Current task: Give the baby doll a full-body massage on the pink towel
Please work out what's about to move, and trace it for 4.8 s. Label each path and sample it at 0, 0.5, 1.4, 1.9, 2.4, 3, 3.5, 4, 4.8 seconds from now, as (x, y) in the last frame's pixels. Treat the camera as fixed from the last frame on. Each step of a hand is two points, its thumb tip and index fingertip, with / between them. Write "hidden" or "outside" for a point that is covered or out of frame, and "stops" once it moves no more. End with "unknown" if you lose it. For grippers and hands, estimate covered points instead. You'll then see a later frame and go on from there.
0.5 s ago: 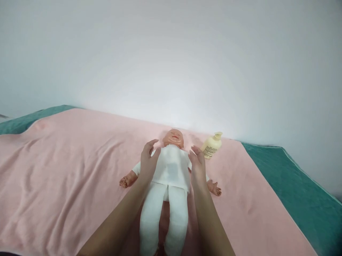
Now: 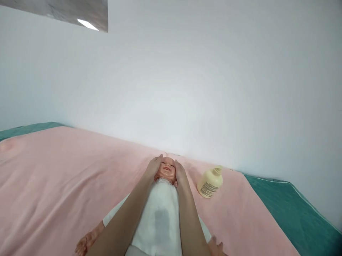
left hand: (164, 155)/(165, 161) (165, 162)/(162, 160) (165, 162)/(162, 160) (160, 162)/(162, 160) (167, 163)/(162, 160) (162, 162)/(162, 160) (164, 162)/(162, 159) (164, 162)/(162, 160) (163, 160)/(162, 160)

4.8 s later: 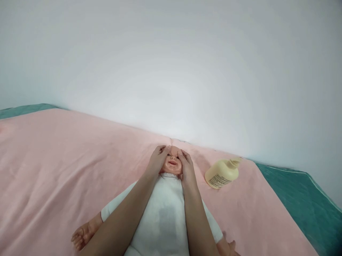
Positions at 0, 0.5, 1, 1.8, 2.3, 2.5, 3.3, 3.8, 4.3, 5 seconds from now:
left hand: (168, 147)/(167, 146) (168, 149)/(167, 147) (164, 149)/(167, 146) (170, 149)/(167, 147) (164, 148)/(167, 146) (164, 148)/(167, 146) (167, 149)/(168, 147) (165, 149)/(166, 145) (169, 160)/(162, 150) (168, 167)/(161, 151)
right hand: (179, 152)/(180, 149) (179, 152)/(181, 151) (181, 155)/(181, 149) (178, 152)/(180, 151) (182, 154)/(181, 149) (182, 155)/(181, 150) (180, 152)/(180, 151) (181, 155)/(181, 149) (183, 163)/(185, 155) (175, 168)/(185, 156)

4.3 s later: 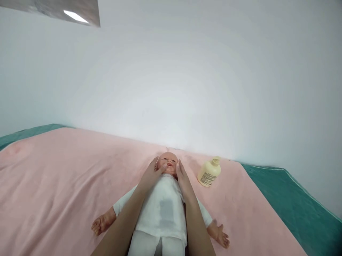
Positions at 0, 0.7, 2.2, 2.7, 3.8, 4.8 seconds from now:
right hand: (176, 164)/(179, 159) (171, 169)/(178, 159) (176, 166)/(178, 159) (171, 168)/(178, 159) (171, 168)/(179, 160) (175, 166)/(178, 160)

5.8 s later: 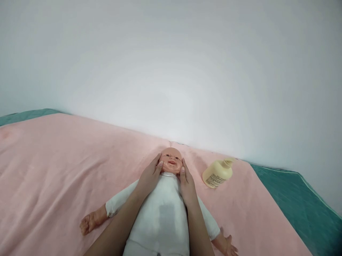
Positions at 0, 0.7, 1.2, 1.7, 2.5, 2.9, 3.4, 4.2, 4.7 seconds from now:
left hand: (162, 160)/(161, 152) (165, 166)/(161, 152) (163, 162)/(161, 152) (166, 167)/(161, 153) (162, 160)/(160, 152) (175, 157)/(174, 149) (221, 152)/(220, 162) (226, 151)/(227, 166) (203, 175)/(199, 155)
right hand: (183, 165)/(183, 157) (178, 166)/(183, 157) (179, 165)/(183, 158) (175, 167)/(183, 158) (184, 164)/(183, 159) (235, 172)/(236, 160) (228, 174)/(233, 157) (229, 174)/(233, 157) (216, 169)/(199, 151)

